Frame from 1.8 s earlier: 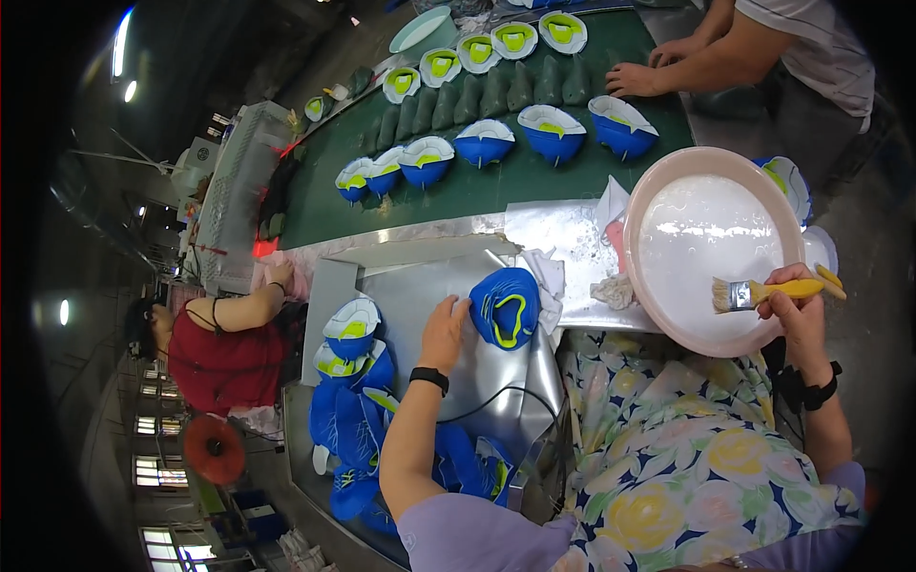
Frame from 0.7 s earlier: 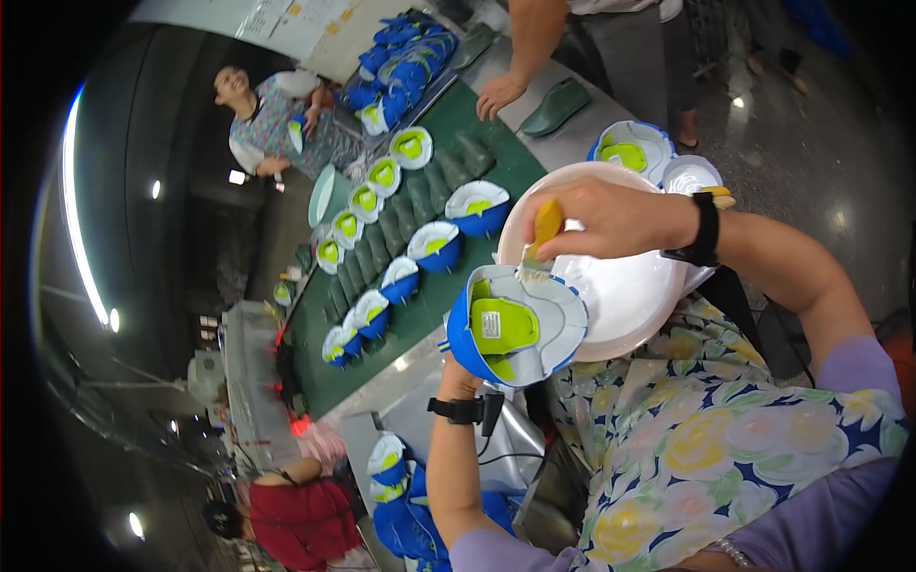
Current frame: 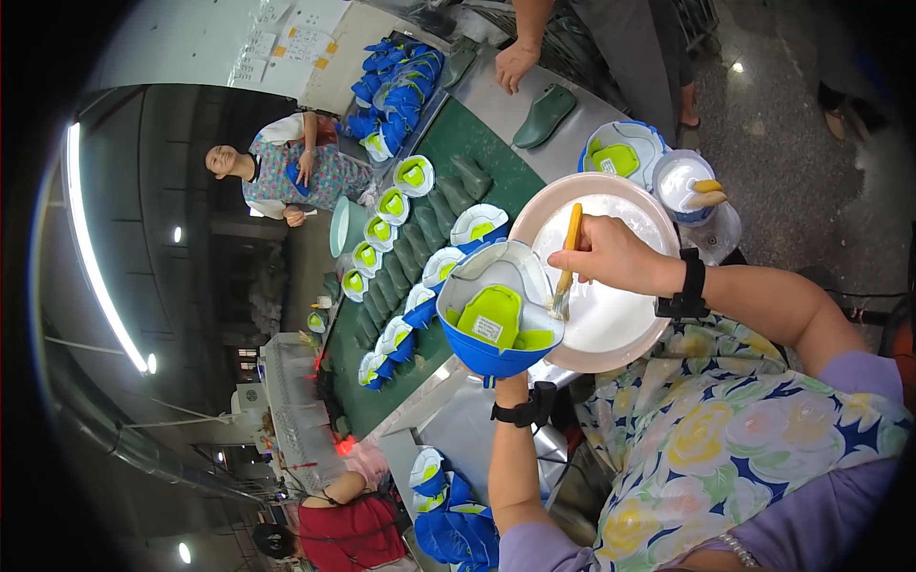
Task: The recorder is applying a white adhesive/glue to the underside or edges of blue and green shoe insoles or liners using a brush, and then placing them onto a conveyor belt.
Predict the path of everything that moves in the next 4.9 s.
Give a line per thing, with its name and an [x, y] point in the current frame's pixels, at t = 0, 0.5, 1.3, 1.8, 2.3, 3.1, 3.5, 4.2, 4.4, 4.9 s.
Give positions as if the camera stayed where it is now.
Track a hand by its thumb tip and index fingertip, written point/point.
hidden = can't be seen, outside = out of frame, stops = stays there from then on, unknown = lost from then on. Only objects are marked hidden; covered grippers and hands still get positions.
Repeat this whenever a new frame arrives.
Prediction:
yellow-handled glue brush: [568, 262] [570, 258] [555, 269] [551, 286] [604, 276] [644, 283] [635, 289] stops
blue shoe upper with green tongue: [499, 310] [515, 318] [555, 347] [542, 349] [461, 321] [462, 260] stops
stack of blue shoe uppers: hidden hidden hidden hidden hidden outside outside [415, 472] [403, 474] [424, 454]
left hand: [477, 329]/[454, 304] [473, 313]/[456, 296] [514, 330]/[521, 304] [495, 343]/[512, 315] [461, 345]/[457, 332] [502, 270]/[492, 263] [424, 437]/[396, 436] [495, 471]/[486, 468] [499, 441]/[491, 434] [473, 459]/[445, 443]
right hand: [556, 260]/[572, 257] [564, 271]/[564, 254] [557, 290]/[558, 272] [557, 308]/[549, 289] [604, 290]/[604, 274] [647, 286]/[641, 276] stops

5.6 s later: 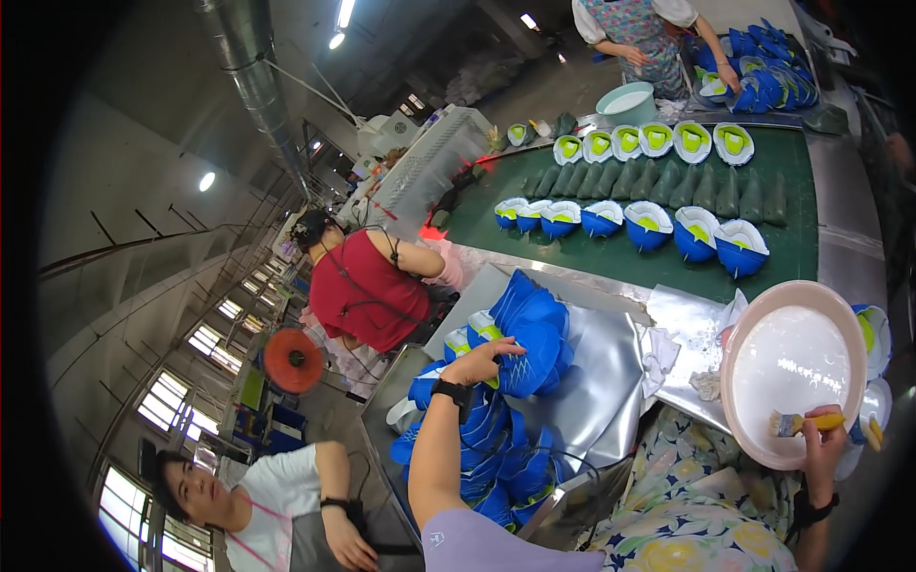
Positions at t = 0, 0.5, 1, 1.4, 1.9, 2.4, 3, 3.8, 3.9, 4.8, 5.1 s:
yellow-handled glue brush: [804, 423] [801, 422] [818, 414] [760, 388] [840, 333] [834, 345] [814, 372] [817, 351] [817, 354] [822, 345] [840, 369]
blue shoe upper with green tongue: [530, 357] [588, 380] [584, 319] [639, 299] hidden hidden [784, 338] [745, 387] [745, 385] [747, 361] [698, 264]
left hand: [492, 375]/[521, 353] [590, 379]/[588, 371] [563, 302]/[568, 280] [596, 283]/[611, 273] unknown
right hand: [808, 424]/[813, 419] [803, 422]/[809, 417] [820, 414]/[827, 406] [756, 402]/[763, 390] [833, 351]/[841, 339] [832, 339]/[839, 340] [814, 365]/[813, 366] [807, 363]/[812, 358] [807, 368]/[812, 363] [814, 350]/[825, 344] [841, 369]/[848, 362]

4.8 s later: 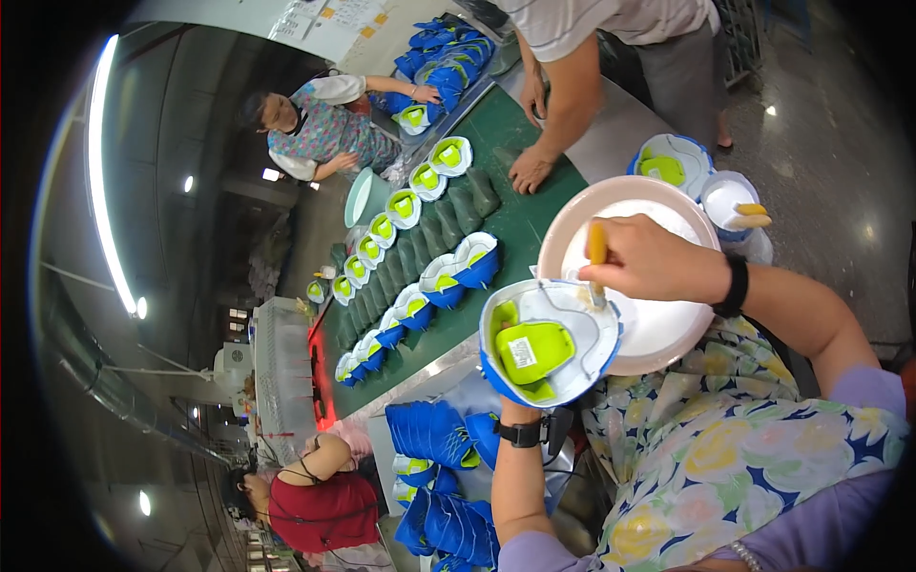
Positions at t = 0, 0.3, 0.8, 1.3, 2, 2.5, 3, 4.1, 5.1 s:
yellow-handled glue brush: [597, 262] [641, 250] [668, 281] [653, 293] [670, 289] [633, 276] [637, 259] [606, 292] [603, 267]
blue shoe upper with green tongue: [548, 342] [465, 302] [485, 258] stops
blue shoe upper with green tongue: hidden hidden hidden [480, 446] [444, 449] [513, 410] hidden [558, 320] [589, 359]
left hand: [500, 342]/[495, 319] [464, 321]/[466, 312] [509, 275]/[495, 267] [524, 446]/[507, 423] [443, 428]/[425, 416] [508, 419]/[518, 405] unknown
right hand: [590, 276]/[601, 255] [641, 248]/[645, 233] [670, 274]/[671, 262] [655, 288]/[656, 277] [668, 284]/[669, 273] [633, 280]/[635, 272] [635, 275]/[632, 261] [596, 287]/[608, 284] [600, 282]/[607, 271]

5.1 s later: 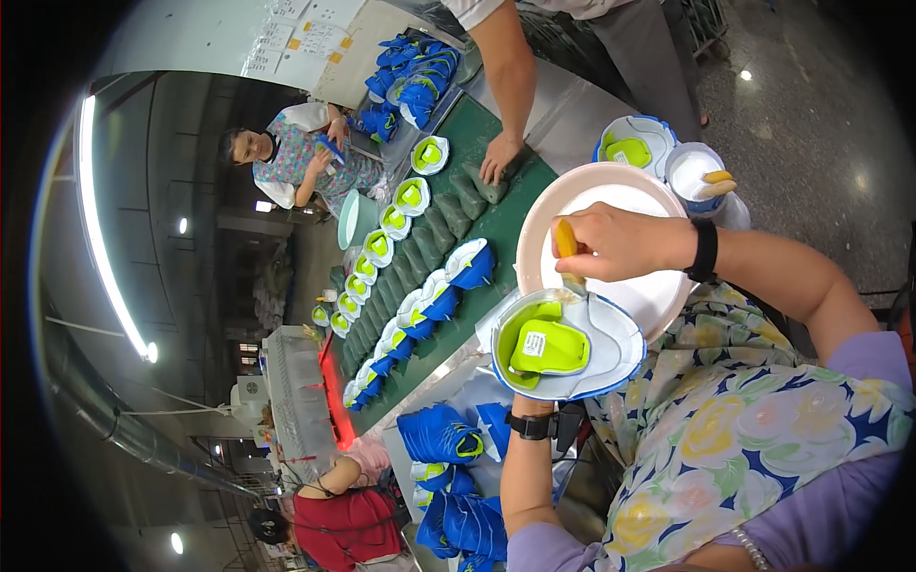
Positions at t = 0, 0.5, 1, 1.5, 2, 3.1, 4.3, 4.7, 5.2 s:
yellow-handled glue brush: [568, 255] [589, 295] [588, 257] [636, 257] [647, 251] [601, 315] [570, 267] [566, 241] [571, 262]
blue shoe upper with green tongue: [567, 345] [544, 344] [535, 336] [476, 262] [466, 263] stops
blue shoe upper with green tongue: [492, 428] [492, 428] [492, 428] [492, 428] [492, 428] [523, 382] [512, 314] [508, 314] [500, 314]
left hand: [528, 331]/[535, 313] [511, 337]/[520, 318] [494, 334]/[496, 316] [486, 275]/[480, 265] [458, 359]/[457, 349] [510, 408]/[522, 385] [490, 340]/[472, 322] [482, 349]/[461, 333] [487, 331]/[468, 312]
right hand: [566, 270]/[573, 259] [595, 305]/[589, 296] [584, 268]/[593, 251] [636, 253]/[638, 245] [648, 239]/[647, 231] [605, 320]/[602, 309] [558, 262]/[573, 259] [554, 242]/[564, 234] [563, 258]/[565, 250]

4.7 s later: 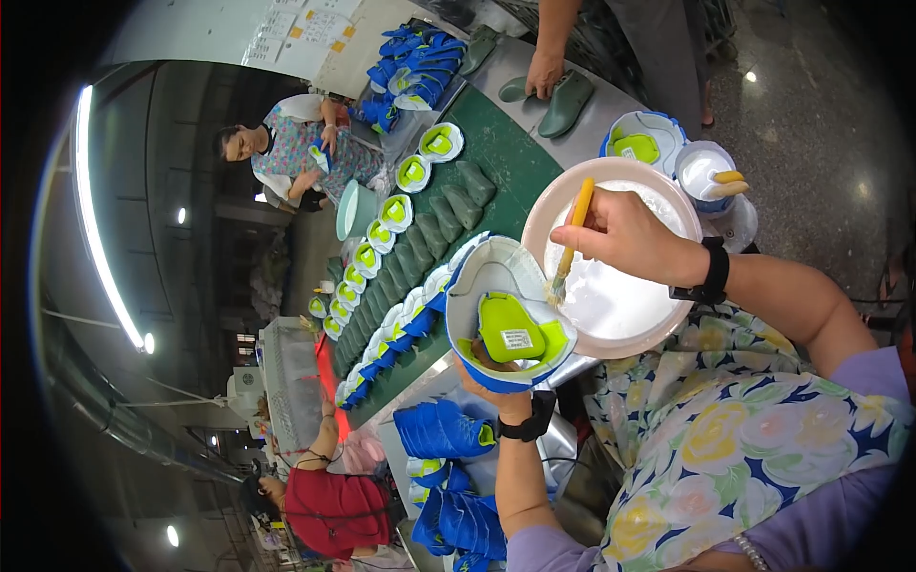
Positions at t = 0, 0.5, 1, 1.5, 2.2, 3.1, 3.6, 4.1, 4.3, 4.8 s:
yellow-handled glue brush: [570, 242] [575, 263] [542, 288] [557, 251] [579, 333] [647, 243] [629, 274] [608, 265] [584, 225] [581, 229]
blue shoe upper with green tongue: [508, 313] [501, 313] [570, 350] [568, 340] [512, 321] [481, 253] stops
blue shoe upper with green tongue: hidden hidden hidden hidden hidden hidden [456, 453] [486, 377] [513, 359] [522, 316]
left hand: [481, 348]/[460, 332] [487, 330]/[468, 311] [485, 318]/[472, 293] [479, 323]/[467, 297] [482, 343]/[467, 313] [500, 278]/[486, 274] [470, 450]/[472, 443] [447, 385]/[455, 364] [464, 352]/[479, 330] [498, 319]/[492, 293]
right hand: [558, 242]/[567, 234] [567, 259]/[569, 250] [544, 310]/[545, 287] [560, 268]/[565, 252] [589, 339]/[583, 321] [653, 243]/[648, 233] [634, 266]/[632, 259] [612, 276]/[610, 264] [584, 236]/[582, 221] [574, 236]/[589, 218]

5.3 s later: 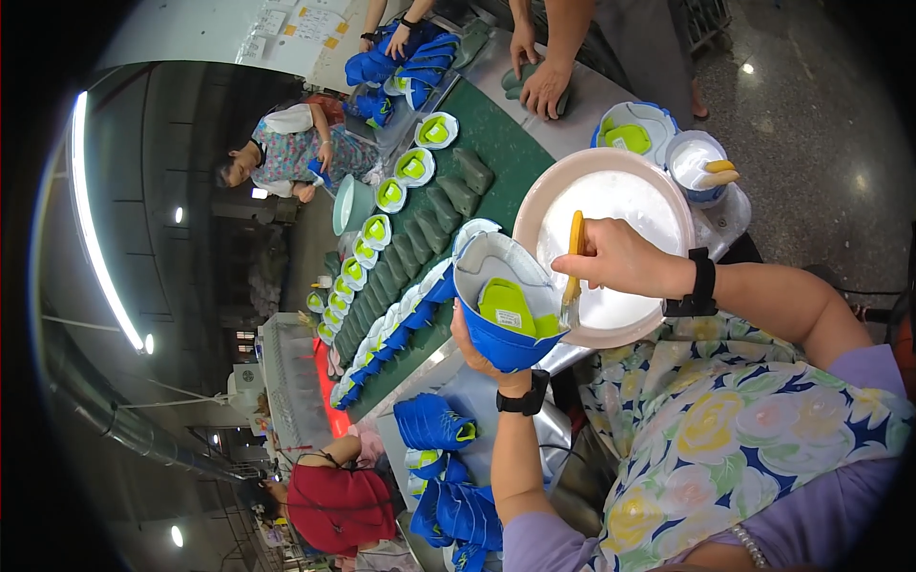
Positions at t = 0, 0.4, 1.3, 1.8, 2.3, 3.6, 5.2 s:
yellow-handled glue brush: [574, 267] [569, 250] [545, 251] [604, 219] [629, 249] [581, 217] [548, 291]
blue shoe upper with green tongue: [507, 302] [535, 328] [563, 323] [488, 294] [511, 220] [481, 229] [481, 229]
blue shoe upper with green tongue: hidden hidden hidden hidden hidden [504, 345] [573, 346]
left hand: [493, 320]/[460, 300] [490, 320]/[508, 295] [506, 317]/[518, 288] [464, 312]/[465, 295] [511, 245]/[496, 235] [455, 336]/[467, 312] [541, 312]/[556, 288]
right hand: [561, 263]/[579, 262] [571, 262]/[567, 245] [555, 267]/[552, 251] [607, 226]/[609, 214] [636, 249]/[634, 240] [587, 223]/[584, 208] [549, 307]/[543, 290]

